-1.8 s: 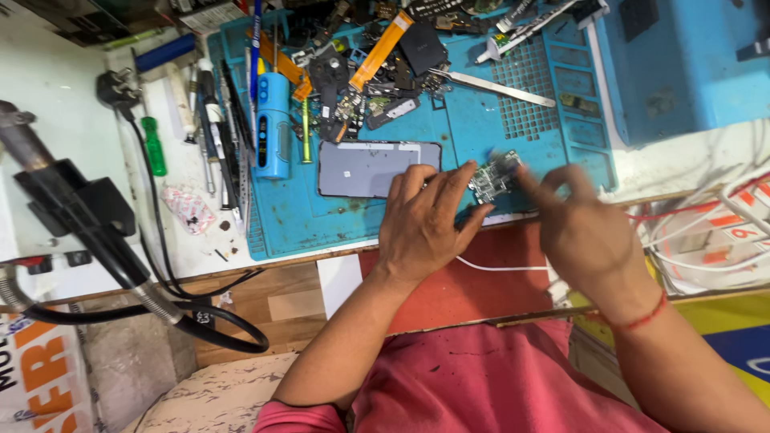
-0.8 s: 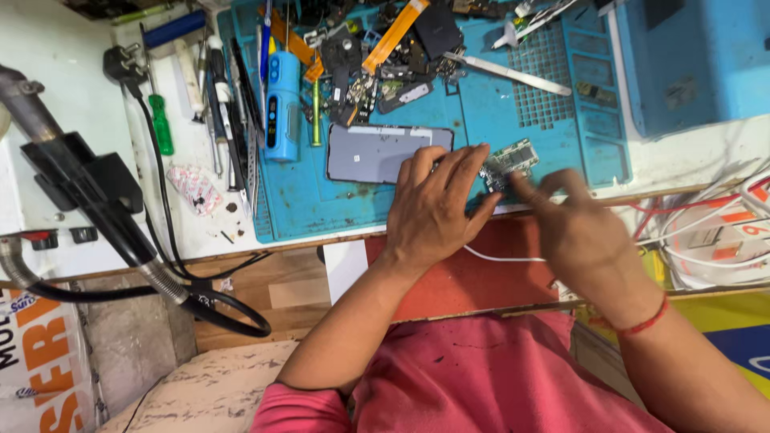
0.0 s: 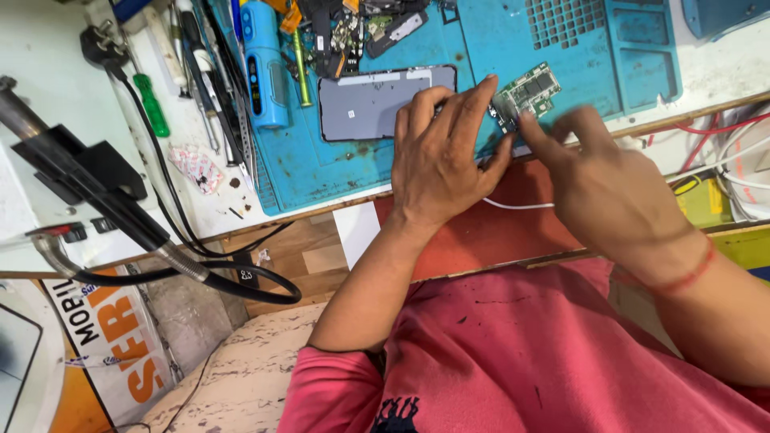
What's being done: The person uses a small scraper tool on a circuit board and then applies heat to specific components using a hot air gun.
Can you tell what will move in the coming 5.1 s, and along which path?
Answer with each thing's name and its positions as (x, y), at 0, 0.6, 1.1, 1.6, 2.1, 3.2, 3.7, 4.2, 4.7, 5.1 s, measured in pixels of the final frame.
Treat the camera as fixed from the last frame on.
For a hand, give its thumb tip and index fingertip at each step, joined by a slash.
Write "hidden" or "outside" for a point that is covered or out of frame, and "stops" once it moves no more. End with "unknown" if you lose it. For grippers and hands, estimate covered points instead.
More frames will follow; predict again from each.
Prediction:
small green circuit board: (522, 99) (526, 97) (524, 95) (526, 100) (522, 100) (505, 103) (502, 98) (499, 95) (503, 93) (505, 86)
purple-handled toothbrush scraper: (517, 117) (528, 127) (527, 97) (563, 60) (547, 79) (517, 84) (516, 81) (582, 95) (549, 63) (511, 103)
left hand: (506, 136)/(492, 73) (513, 134)/(495, 74) (508, 135)/(495, 76) (519, 135)/(494, 75) (521, 133)/(498, 73) (503, 132)/(488, 68) (505, 126)/(489, 67) (500, 125)/(497, 50) (507, 129)/(478, 76) (502, 128)/(480, 75)
right hand: (565, 167)/(528, 122) (571, 180)/(540, 132) (569, 164)/(541, 102) (593, 88)/(566, 53) (599, 112)/(556, 78) (572, 123)/(525, 84) (562, 120)/(527, 87) (612, 149)/(596, 102) (581, 109)/(557, 67) (567, 141)/(517, 109)

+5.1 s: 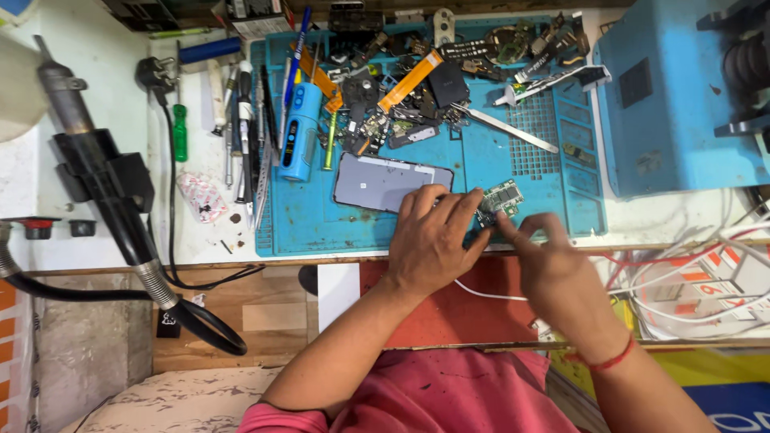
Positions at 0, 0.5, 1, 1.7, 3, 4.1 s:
purple-handled toothbrush scraper: (496, 214) (495, 223) (502, 208) (522, 201) (491, 210) (494, 217)
right hand: (536, 254)/(500, 220) (532, 268)/(500, 232) (539, 247)/(507, 212) (550, 246)/(531, 206) (518, 255)/(498, 213) (519, 260)/(499, 221)

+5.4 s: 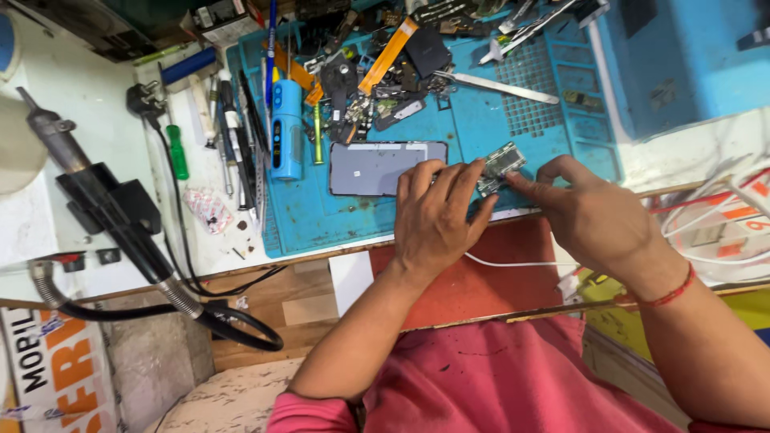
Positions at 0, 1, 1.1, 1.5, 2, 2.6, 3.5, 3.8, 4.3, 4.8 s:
purple-handled toothbrush scraper: (502, 176) (499, 169) (512, 192) (511, 182) (490, 151) (533, 191) (497, 156) (511, 162) (488, 180) (502, 173)
left hand: (492, 199)/(481, 157) (491, 193)/(476, 144) (498, 193)/(478, 144) (495, 199)/(479, 150) (495, 196)/(474, 154) (473, 197)/(485, 141) (486, 199)/(469, 168) (491, 197)/(468, 159) (484, 198)/(469, 149) (487, 199)/(472, 150)
right hand: (549, 207)/(511, 182) (542, 219)/(508, 176) (545, 236)/(515, 192) (547, 235)/(516, 186) (524, 194)/(499, 155) (561, 231)/(536, 189) (535, 200)/(508, 161) (538, 211)/(520, 167) (529, 218)/(492, 183) (542, 220)/(513, 175)

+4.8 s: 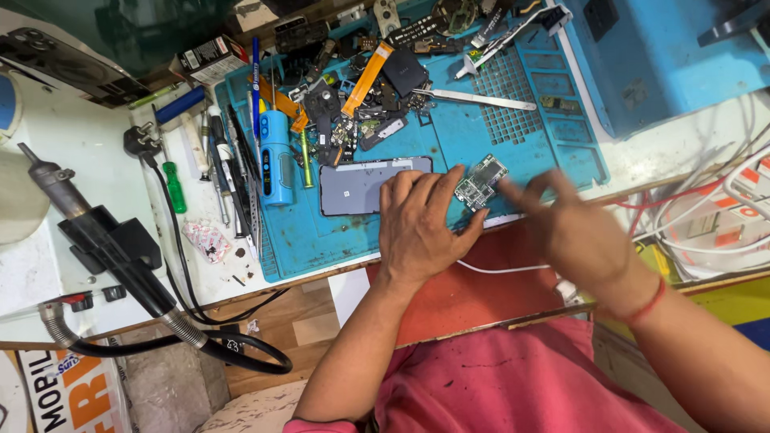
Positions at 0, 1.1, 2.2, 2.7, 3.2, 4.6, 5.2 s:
purple-handled toothbrush scraper: (496, 184) (497, 186) (490, 193) (519, 189) (513, 172) (486, 195) (499, 165)
right hand: (540, 229)/(507, 185) (539, 231)/(506, 185) (571, 213)/(513, 197) (562, 195)/(516, 183) (573, 186)/(529, 169) (524, 231)/(494, 199) (544, 204)/(510, 167)

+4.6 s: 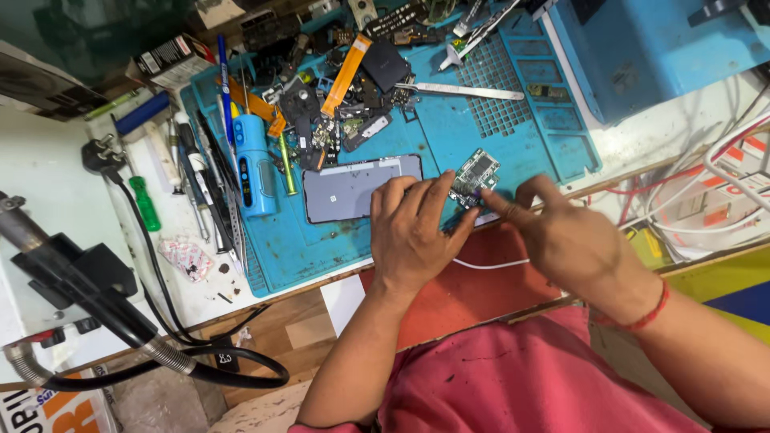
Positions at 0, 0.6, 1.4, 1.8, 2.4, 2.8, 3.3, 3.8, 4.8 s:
small green circuit board: (473, 177) (469, 182) (470, 179) (480, 181) (475, 178) (472, 179) (478, 181) (464, 192) (463, 203)
purple-handled toothbrush scraper: (478, 192) (488, 160) (514, 153) (488, 164) (509, 177) (492, 170) (535, 182) (518, 198) (506, 200)
left hand: (474, 210)/(452, 169) (474, 211)/(446, 169) (469, 205)/(466, 146) (476, 205)/(470, 182) (467, 204)/(456, 188) (463, 207)/(452, 191) (467, 208)/(459, 185) (475, 218)/(448, 178) (473, 229)/(442, 185)
right hand: (519, 227)/(486, 196) (536, 197)/(500, 162) (579, 166)/(528, 144) (550, 193)/(500, 170) (564, 194)/(518, 172) (554, 189)/(507, 167) (583, 226)/(548, 186) (556, 242)/(531, 205) (539, 243)/(520, 207)

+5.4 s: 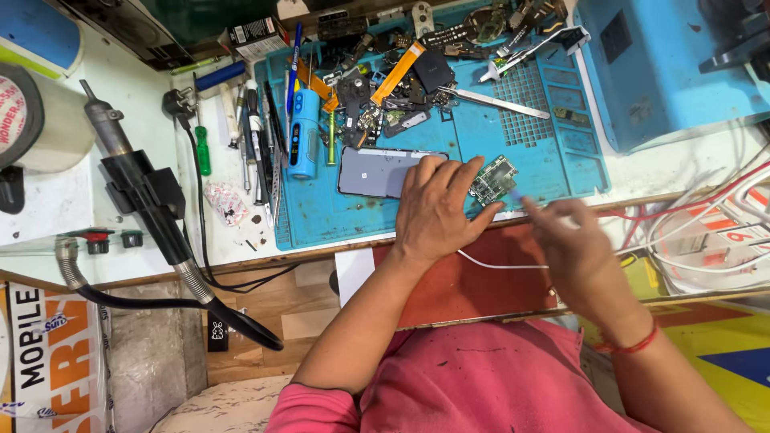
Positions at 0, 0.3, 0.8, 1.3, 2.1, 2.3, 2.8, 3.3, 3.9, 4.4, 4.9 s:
small green circuit board: (492, 180) (491, 178) (491, 172) (493, 167) (495, 172) (499, 167) (494, 170) (497, 173) (499, 169) (504, 166) (505, 167)
purple-handled toothbrush scraper: (516, 195) (496, 189) (501, 179) (495, 181) (513, 166) (539, 162) (499, 159) (536, 167) (527, 161) (529, 171) (528, 158)
left hand: (499, 209)/(479, 159) (493, 205)/(480, 157) (491, 199)/(479, 156) (489, 194)/(475, 152) (487, 191)/(481, 180) (487, 188)/(478, 183) (485, 188)/(479, 182) (484, 192)/(483, 159) (497, 191)/(483, 146) (496, 191)/(489, 156) (495, 190)/(488, 146)
right hand: (539, 235)/(522, 198) (530, 224)/(500, 197) (540, 216)/(505, 184) (533, 213)/(502, 189) (563, 188)/(530, 166) (575, 177)/(543, 157) (548, 180)/(516, 161) (568, 190)/(547, 166) (550, 197)/(535, 162) (554, 209)/(534, 172) (558, 191)/(540, 160)

